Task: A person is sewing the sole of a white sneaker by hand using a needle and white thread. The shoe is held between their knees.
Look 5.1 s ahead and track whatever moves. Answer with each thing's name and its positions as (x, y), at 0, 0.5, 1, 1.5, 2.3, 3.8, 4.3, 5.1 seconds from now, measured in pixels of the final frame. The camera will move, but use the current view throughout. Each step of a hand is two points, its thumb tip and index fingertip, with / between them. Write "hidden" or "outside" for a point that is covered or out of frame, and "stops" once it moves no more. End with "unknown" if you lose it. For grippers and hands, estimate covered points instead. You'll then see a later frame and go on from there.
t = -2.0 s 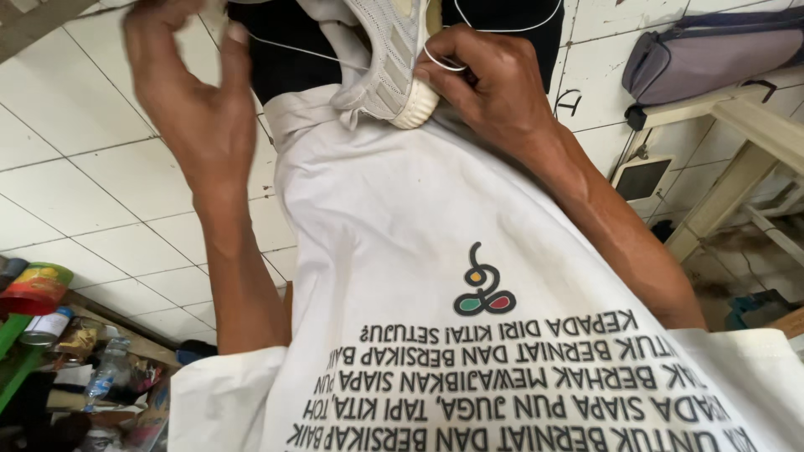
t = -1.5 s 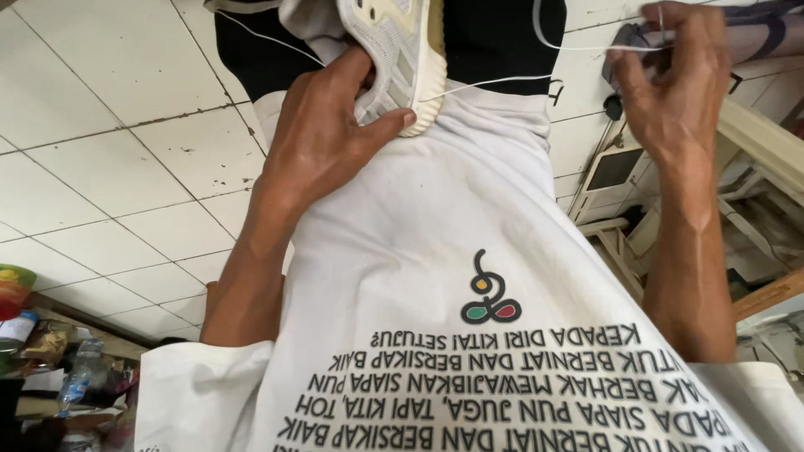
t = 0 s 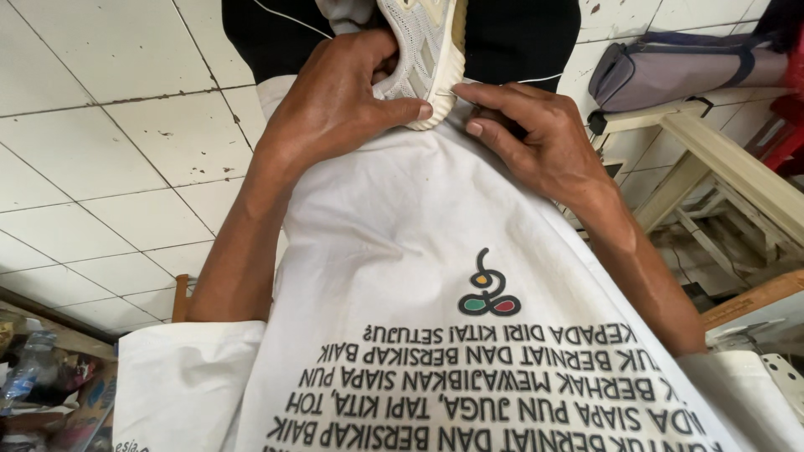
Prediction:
left hand: (426, 112)/(400, 89) (429, 114)/(399, 91) (425, 113)/(393, 88) (426, 112)/(395, 85) (425, 111)/(390, 86) (427, 121)/(386, 102) (414, 117)/(384, 103) (420, 122)/(393, 87)
right hand: (470, 123)/(460, 86) (481, 113)/(460, 86) (469, 113)/(459, 82) (471, 113)/(460, 80) (472, 114)/(460, 80) (476, 104)/(463, 100) (447, 97)/(445, 96) (455, 99)/(451, 94)

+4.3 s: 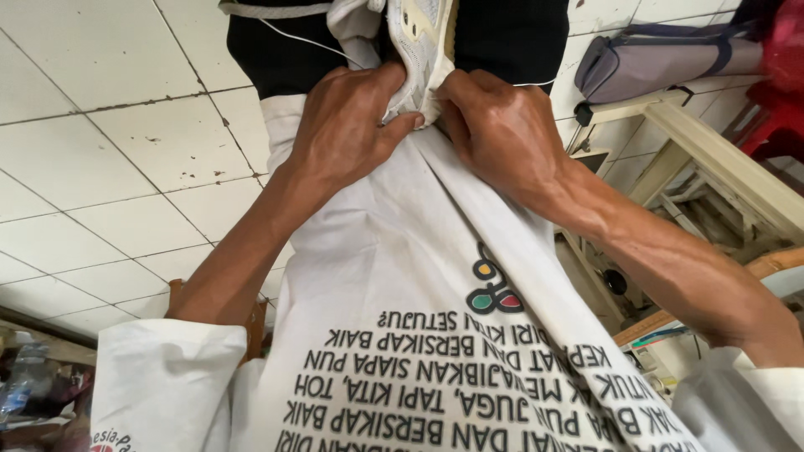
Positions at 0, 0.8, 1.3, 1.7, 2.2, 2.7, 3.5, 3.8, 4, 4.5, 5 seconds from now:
white sneaker: (418, 48) (434, 69) (411, 68) (409, 53) (427, 57) (426, 61) (418, 50) outside outside outside outside
white thread: (308, 43) (308, 43) (366, 73) (381, 65) (258, 13) (262, 17) (244, 4) (244, 8) (245, 10) (256, 12) (238, 7)
left hand: (419, 119)/(390, 106) (426, 123)/(399, 91) (337, 61)/(330, 66) (376, 38)/(378, 50) (403, 53)/(390, 75) (390, 69)/(383, 88) (386, 44)/(375, 63) (389, 60)/(381, 82) (409, 74)/(409, 68) (412, 76)/(414, 64) (388, 70)/(381, 90)
right hand: (452, 99)/(451, 98) (461, 100)/(457, 96) (457, 95)/(454, 89) (449, 80)/(455, 76) (462, 93)/(465, 83) (459, 93)/(464, 86) (455, 86)/(457, 76) (457, 87)/(456, 76) (461, 97)/(458, 76) (459, 102)/(454, 80) (452, 97)/(453, 93)

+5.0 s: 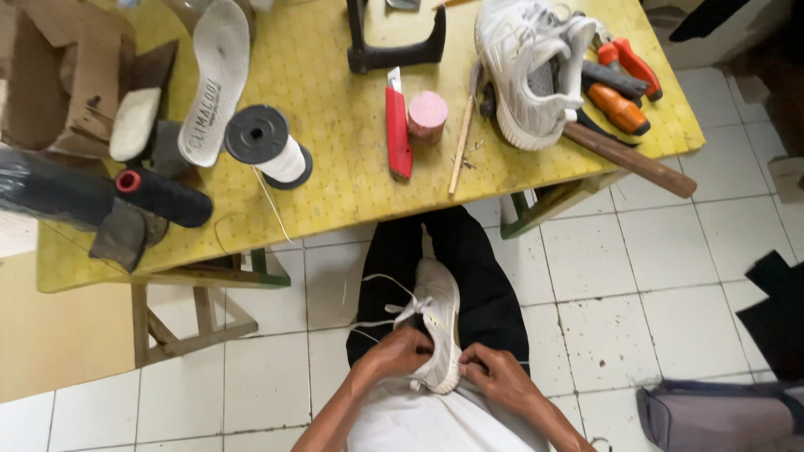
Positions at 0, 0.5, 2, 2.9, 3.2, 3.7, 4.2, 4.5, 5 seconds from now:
stitching awl needle: hidden hidden (478, 364) (463, 360) (467, 363) (472, 368) (470, 367) (469, 365) (462, 355)
white thread: (364, 334) (366, 337) (408, 339) (463, 357) (483, 347) (504, 358) (501, 358) (502, 356) (458, 352)
left hand: (428, 359)/(424, 369) (426, 363)/(428, 370) (415, 319)/(416, 330) (459, 377)/(434, 365) stops
right hand: (460, 369)/(462, 369) (466, 372)/(473, 372) (466, 370)/(477, 368) (468, 365)/(463, 345) (557, 297)/(559, 294) (475, 378)/(471, 362) (468, 373)/(467, 364) (467, 369)/(467, 362) (461, 359)/(459, 348)

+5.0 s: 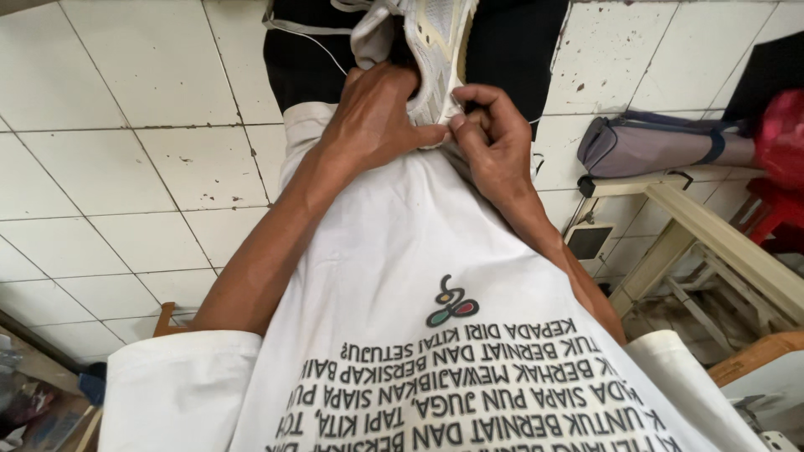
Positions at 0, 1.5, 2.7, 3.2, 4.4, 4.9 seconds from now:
white sneaker: (433, 56) (434, 63) (428, 55) (420, 63) (376, 105) (379, 100)
stitching awl needle: (460, 108) (487, 115) (487, 110) (794, 42) hidden hidden
white thread: (455, 103) (453, 89) (451, 93) (595, 64) (327, 89) (323, 95)
left hand: (446, 130)/(415, 111) (453, 116)/(414, 82) (449, 115)/(405, 87) (442, 112)/(399, 84) (343, 100)/(315, 111) (289, 101)/(273, 119)
right hand: (458, 114)/(458, 95) (475, 117)/(477, 111) (474, 112)/(477, 107) (768, 54)/(762, 68) (395, 70)/(425, 92) (395, 79)/(404, 80)

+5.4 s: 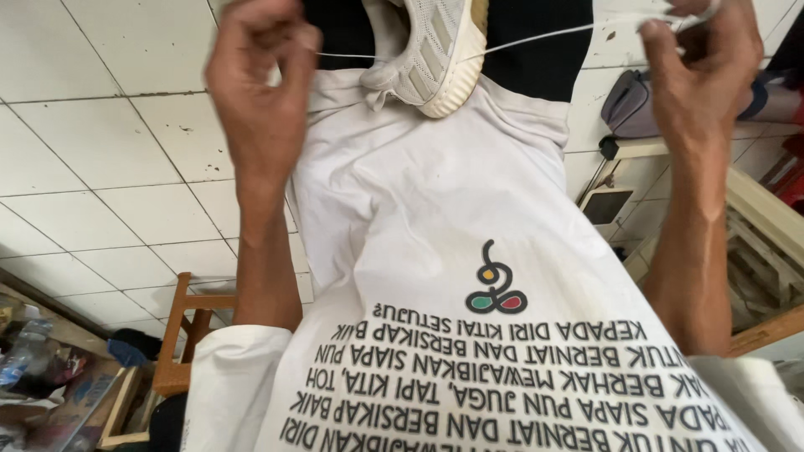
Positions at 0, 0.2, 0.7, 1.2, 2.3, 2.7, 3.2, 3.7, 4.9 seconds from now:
white sneaker: (433, 53) (431, 79) (464, 78) (461, 84) (463, 89) (461, 90) (461, 89) (464, 88) (428, 93)
stitching awl needle: hidden hidden (553, 98) (507, 109) (505, 108) (503, 107) (502, 107) (497, 108) hidden
white thread: (534, 39) (508, 73) (543, 84) stops
left hand: (306, 29)/(295, 12) (434, 106)/(422, 76) (464, 113)/(435, 99) (460, 119)/(468, 97) (460, 121)/(463, 100) (458, 120)/(455, 102) (460, 120)/(458, 100) (459, 132)/(425, 113) (423, 137)/(401, 127)
right hand: (656, 18)/(672, 16) (639, 183)/(652, 171) (549, 112)/(550, 85) (504, 117)/(496, 92) (509, 113)/(495, 91) (506, 116)/(495, 91) (504, 115)/(494, 90) (504, 113)/(502, 100) (453, 113)/(456, 108)

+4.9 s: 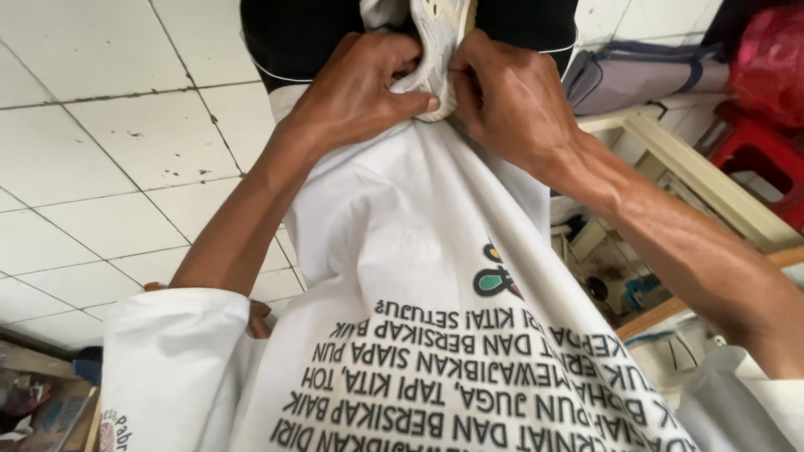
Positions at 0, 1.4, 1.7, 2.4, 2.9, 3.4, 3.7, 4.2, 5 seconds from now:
white sneaker: (436, 50) outside outside (484, 8) (487, 1) outside (483, 6) (493, 21) outside
stitching awl needle: hidden hidden (521, 101) (531, 119) (539, 109) (530, 100) (523, 97) (537, 96) (560, 84)
white thread: (557, 49) (557, 49) (433, 100) (451, 115) (432, 76) (599, 46) (600, 42) (335, 69) (554, 81)
left hand: (430, 102)/(406, 91) (466, 133)/(431, 117) (464, 156)/(446, 93) (439, 94)/(437, 101) (382, 58)/(386, 72) (464, 78)/(460, 89) (470, 88)/(449, 109) (480, 104)/(459, 123) (485, 85)/(459, 108)
right hand: (462, 76)/(465, 70) (497, 113)/(499, 99) (519, 119)/(524, 96) (525, 131)/(530, 113) (528, 118)/(533, 98) (524, 115)/(531, 93) (525, 108)/(545, 105) (526, 105)/(556, 104) (533, 92)/(568, 83)

